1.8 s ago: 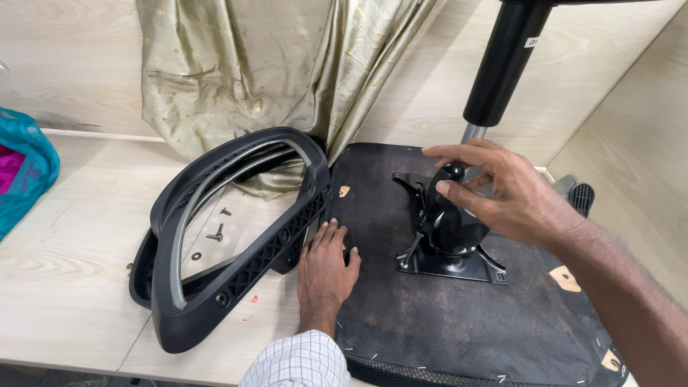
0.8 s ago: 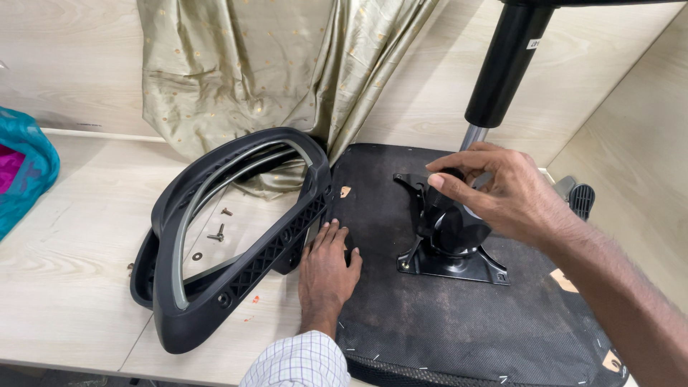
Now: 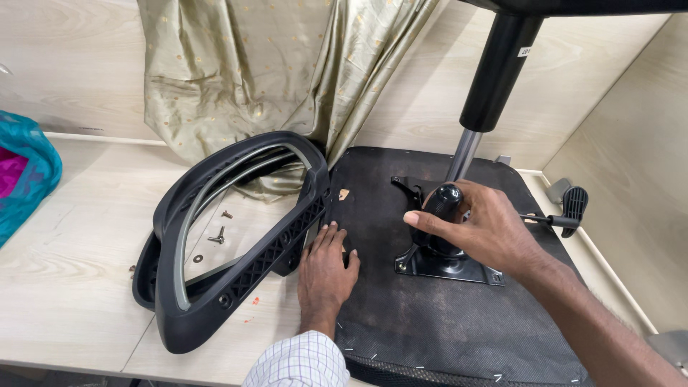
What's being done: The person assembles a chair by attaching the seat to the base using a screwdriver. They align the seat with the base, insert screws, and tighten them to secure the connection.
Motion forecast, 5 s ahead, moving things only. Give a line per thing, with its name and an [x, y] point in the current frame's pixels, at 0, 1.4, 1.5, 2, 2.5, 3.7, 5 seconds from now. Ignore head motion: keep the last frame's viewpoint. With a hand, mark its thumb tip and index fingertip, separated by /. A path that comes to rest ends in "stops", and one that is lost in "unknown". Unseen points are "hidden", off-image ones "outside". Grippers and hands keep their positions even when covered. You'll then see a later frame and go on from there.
black-handled screwdriver: [443, 202] [342, 255] [343, 256] [345, 257] [344, 258] [352, 249] [587, 253]
metal screw: [221, 232] hidden hidden hidden hidden hidden [547, 261]
left hand: [353, 252]/[343, 235] [233, 226]/[236, 221] [236, 226]/[237, 220] [239, 232]/[238, 223] [242, 234]/[240, 225] [254, 191]/[254, 188] [484, 242]/[452, 201]
right hand: [413, 221]/[438, 215] [321, 272]/[339, 268] [322, 274]/[340, 269] [323, 274]/[343, 272] [323, 273]/[344, 272] [326, 255]/[341, 251] [534, 259]/[546, 256]

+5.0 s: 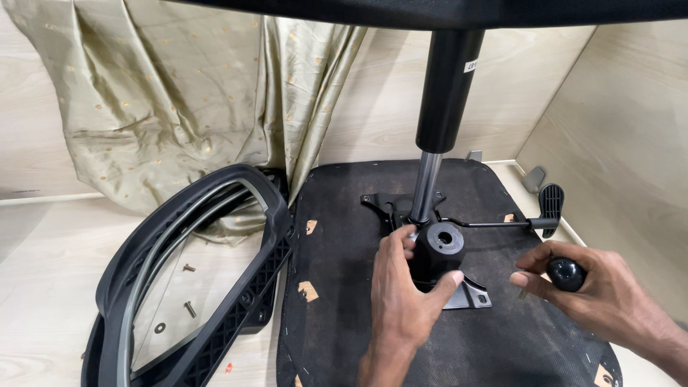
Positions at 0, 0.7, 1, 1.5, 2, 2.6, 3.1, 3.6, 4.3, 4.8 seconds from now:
black-handled screwdriver: [563, 274] [536, 282] [536, 278] [528, 278] [514, 267] [511, 278] [508, 283] [492, 283] [487, 282] [484, 284]
metal screw: [523, 292] [505, 300] [505, 298] [499, 298] [485, 287] [486, 293] [485, 296] hidden hidden hidden
left hand: [455, 281]/[417, 236] [459, 273]/[421, 233] [456, 274]/[412, 238] [452, 274]/[410, 236] [455, 280]/[415, 235] [457, 273]/[413, 245] [457, 270]/[411, 244] [454, 268]/[416, 248] stops
right hand: [511, 286]/[523, 278] [493, 290]/[505, 288] [492, 285]/[504, 283] [489, 286]/[502, 286] [480, 280]/[500, 283] [491, 295]/[491, 289] [489, 298]/[488, 291] [473, 301]/[476, 297] [463, 300]/[471, 294] [468, 303]/[470, 294]

